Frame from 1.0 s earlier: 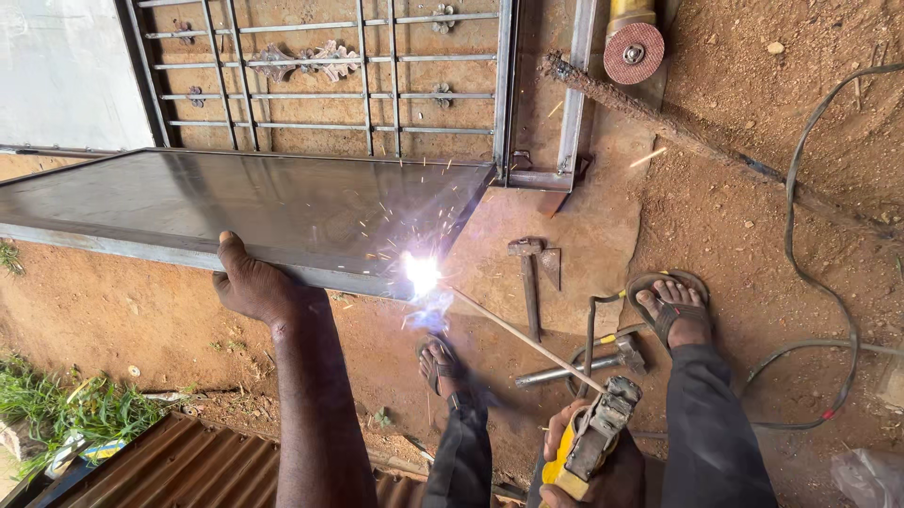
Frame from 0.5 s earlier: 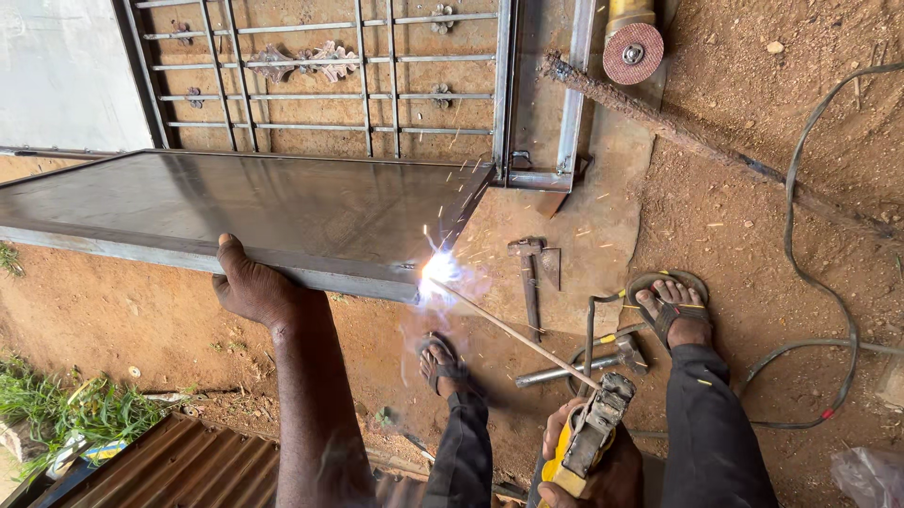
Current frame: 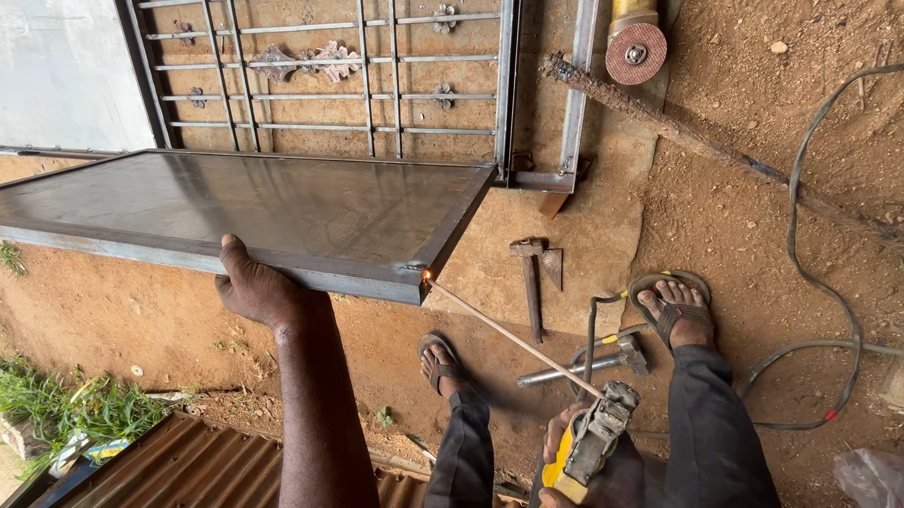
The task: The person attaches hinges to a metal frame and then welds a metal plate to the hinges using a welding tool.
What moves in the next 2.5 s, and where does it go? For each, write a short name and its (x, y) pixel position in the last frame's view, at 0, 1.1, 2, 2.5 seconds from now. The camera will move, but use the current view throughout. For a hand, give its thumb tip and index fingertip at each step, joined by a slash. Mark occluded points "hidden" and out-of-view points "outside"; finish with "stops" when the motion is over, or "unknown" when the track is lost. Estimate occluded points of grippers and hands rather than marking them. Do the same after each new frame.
framed steel sheet panel: (260, 216) (261, 215) (262, 215) (291, 244)
yellow electrode holder with welding rod: (593, 439) (589, 439) (619, 430) (733, 398)
left hand: (225, 240)/(237, 238) (225, 238)/(237, 237) (222, 236)/(236, 231) (267, 255)/(259, 256)
right hand: (560, 473)/(570, 411) (599, 439)/(568, 416) (576, 482)/(595, 401) (680, 425)/(710, 382)

